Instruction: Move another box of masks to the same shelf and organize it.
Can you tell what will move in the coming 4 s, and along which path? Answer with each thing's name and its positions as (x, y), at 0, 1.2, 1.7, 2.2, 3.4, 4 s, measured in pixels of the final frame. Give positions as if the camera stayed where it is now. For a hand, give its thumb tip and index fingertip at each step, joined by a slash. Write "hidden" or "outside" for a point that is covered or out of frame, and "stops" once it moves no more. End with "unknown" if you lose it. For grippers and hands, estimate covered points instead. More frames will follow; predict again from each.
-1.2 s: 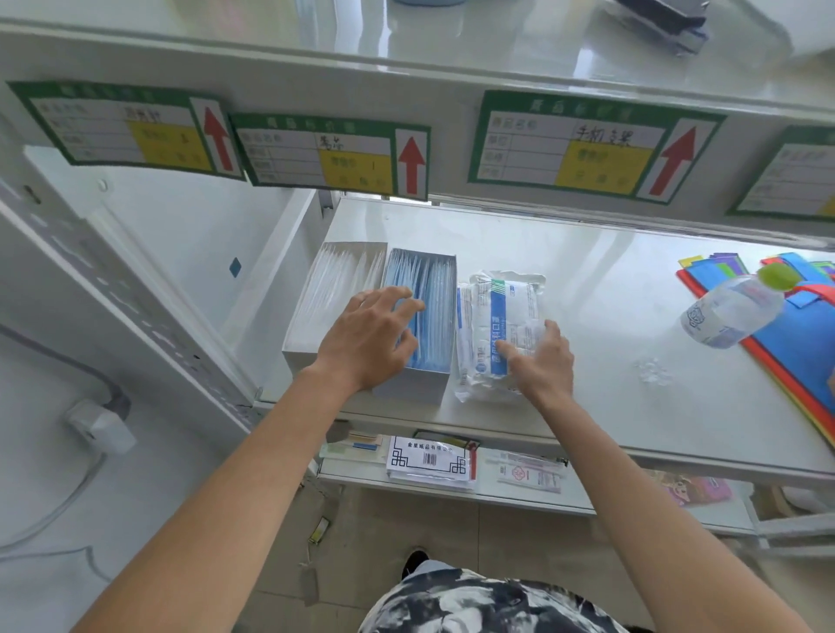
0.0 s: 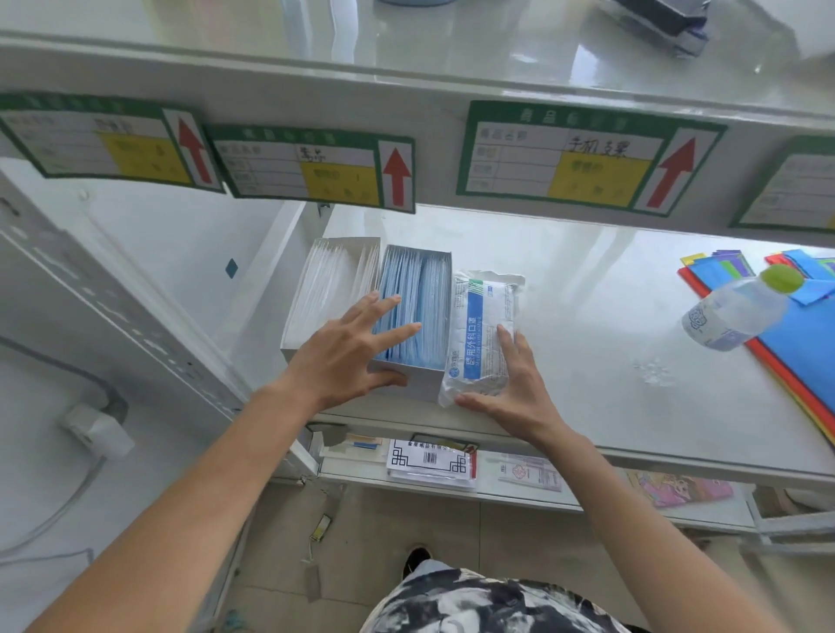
left hand: (405, 381)/(415, 322) (347, 327)/(339, 288) (348, 298)/(335, 266) (395, 309)/(401, 283) (367, 314)/(369, 298) (441, 298)/(437, 266)
right hand: (452, 394)/(500, 325) (482, 337)/(523, 306) (464, 317)/(498, 288) (434, 317)/(425, 288) (442, 323)/(439, 301) (488, 291)/(494, 279)

